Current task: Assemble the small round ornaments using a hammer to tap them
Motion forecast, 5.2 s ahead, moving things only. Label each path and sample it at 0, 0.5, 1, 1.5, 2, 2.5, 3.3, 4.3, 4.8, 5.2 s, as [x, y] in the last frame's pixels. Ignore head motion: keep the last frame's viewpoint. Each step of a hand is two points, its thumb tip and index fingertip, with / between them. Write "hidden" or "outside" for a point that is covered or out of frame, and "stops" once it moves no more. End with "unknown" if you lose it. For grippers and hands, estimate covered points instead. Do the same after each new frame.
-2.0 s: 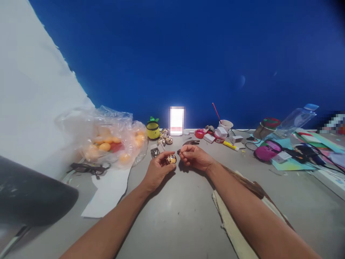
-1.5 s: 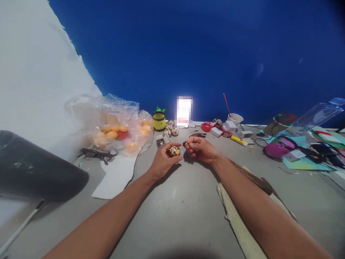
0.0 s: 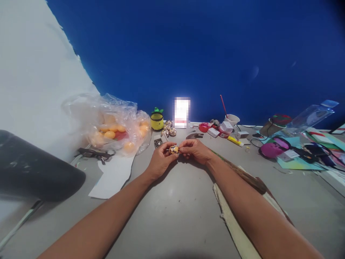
small round studded ornament: [174, 150] [174, 150] [173, 151] [173, 152] [173, 151] [171, 150] [171, 150] [173, 150] [169, 146] [167, 149]
claw hammer with wooden handle: [229, 163] [229, 163] [229, 163] [229, 163] [229, 163] [229, 163] [229, 163] [227, 163] [224, 162] [220, 159]
left hand: [181, 156]/[177, 146] [181, 156]/[177, 146] [180, 157]/[178, 149] [181, 157]/[181, 149] [179, 156]/[179, 149] [177, 155]/[178, 149] [178, 154]/[178, 147] [178, 149]/[178, 145] [176, 149]/[176, 142] [174, 153]/[173, 144]
right hand: [178, 150]/[180, 149] [179, 151]/[180, 150] [177, 152]/[179, 151] [178, 153]/[179, 152] [176, 152]/[178, 153] [176, 151]/[177, 152] [174, 150]/[175, 151] [190, 138]/[191, 139] [192, 144]/[197, 141] [189, 144]/[192, 139]

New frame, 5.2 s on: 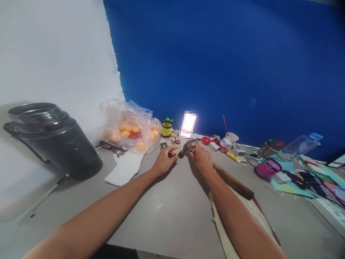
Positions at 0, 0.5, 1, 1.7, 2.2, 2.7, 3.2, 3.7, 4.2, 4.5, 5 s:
claw hammer with wooden handle: [218, 169] [215, 154] [212, 154] [214, 154] [212, 156] [216, 153] [221, 166] [221, 171] stops
left hand: [178, 157]/[178, 149] [178, 158]/[180, 154] [177, 158]/[179, 152] [178, 157]/[179, 149] [179, 160]/[178, 147] [179, 159]/[177, 146] [175, 149]/[175, 149] [179, 153]/[179, 147] [174, 149]/[179, 145] [178, 152]/[181, 145] [178, 151]/[180, 147]
right hand: [191, 152]/[195, 149] [188, 146]/[191, 140] [186, 145]/[189, 141] [187, 144]/[190, 139] [186, 145]/[189, 140] [190, 143]/[193, 136] [194, 148]/[196, 144] [195, 152]/[198, 151] [181, 151]/[181, 147] [175, 157]/[173, 146] [175, 155]/[174, 146]

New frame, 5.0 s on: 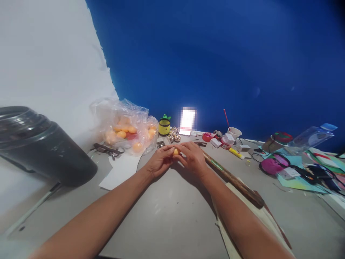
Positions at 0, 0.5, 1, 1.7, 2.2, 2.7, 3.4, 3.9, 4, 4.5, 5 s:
left hand: [176, 151]/[178, 146] [178, 150]/[178, 143] [181, 155]/[180, 146] [181, 152]/[181, 145] [182, 153]/[181, 145] [183, 154]/[183, 146] [181, 152]/[181, 148] stops
right hand: [173, 155]/[172, 146] [177, 151]/[175, 146] [178, 154]/[176, 148] [178, 152]/[178, 147] [178, 152]/[179, 148] [180, 150]/[181, 148] [177, 145]/[178, 152] stops

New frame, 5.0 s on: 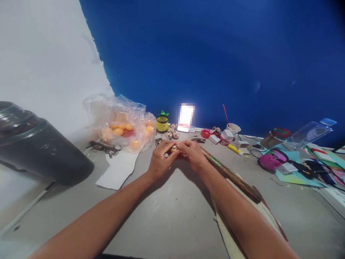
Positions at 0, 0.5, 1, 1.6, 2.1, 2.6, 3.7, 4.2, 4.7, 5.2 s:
left hand: [178, 150]/[180, 145] [178, 151]/[180, 142] [178, 151]/[180, 143] [178, 151]/[177, 139] stops
right hand: [176, 142]/[178, 147] [177, 141]/[178, 147] [176, 141]/[178, 148] [177, 142]/[177, 144] [178, 142]/[180, 146] [178, 143]/[177, 145] [179, 146]/[174, 143] [178, 147]/[175, 143] [177, 146]/[174, 142] [175, 147]/[171, 142]

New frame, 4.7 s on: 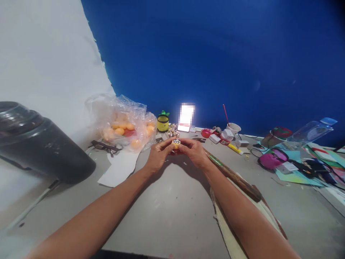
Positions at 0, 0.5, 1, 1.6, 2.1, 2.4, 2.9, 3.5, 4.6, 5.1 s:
small round studded ornament: [176, 144] [176, 144] [176, 144] [174, 144] [169, 143] [153, 139] hidden hidden hidden hidden
left hand: [177, 144]/[177, 138] [177, 145]/[177, 139] [178, 147]/[178, 140] [178, 146]/[176, 141] [175, 146]/[171, 140] [160, 139]/[157, 136] [158, 141]/[158, 145] [158, 141]/[158, 144] [158, 140]/[162, 142] [162, 138]/[164, 139]
right hand: [177, 145]/[174, 141] [175, 147]/[171, 141] [175, 147]/[172, 141] [175, 150]/[173, 139] [185, 143]/[184, 140] [185, 146]/[181, 144] [181, 151]/[177, 149] stops

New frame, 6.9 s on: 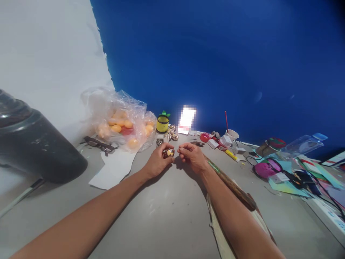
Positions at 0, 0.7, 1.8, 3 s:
left hand: [174, 159]/[173, 150] [175, 159]/[173, 156] [167, 159]/[169, 156] [174, 159]/[172, 158]
right hand: [179, 149]/[180, 148] [172, 157]/[173, 156] [168, 156]/[169, 158] [174, 153]/[176, 156]

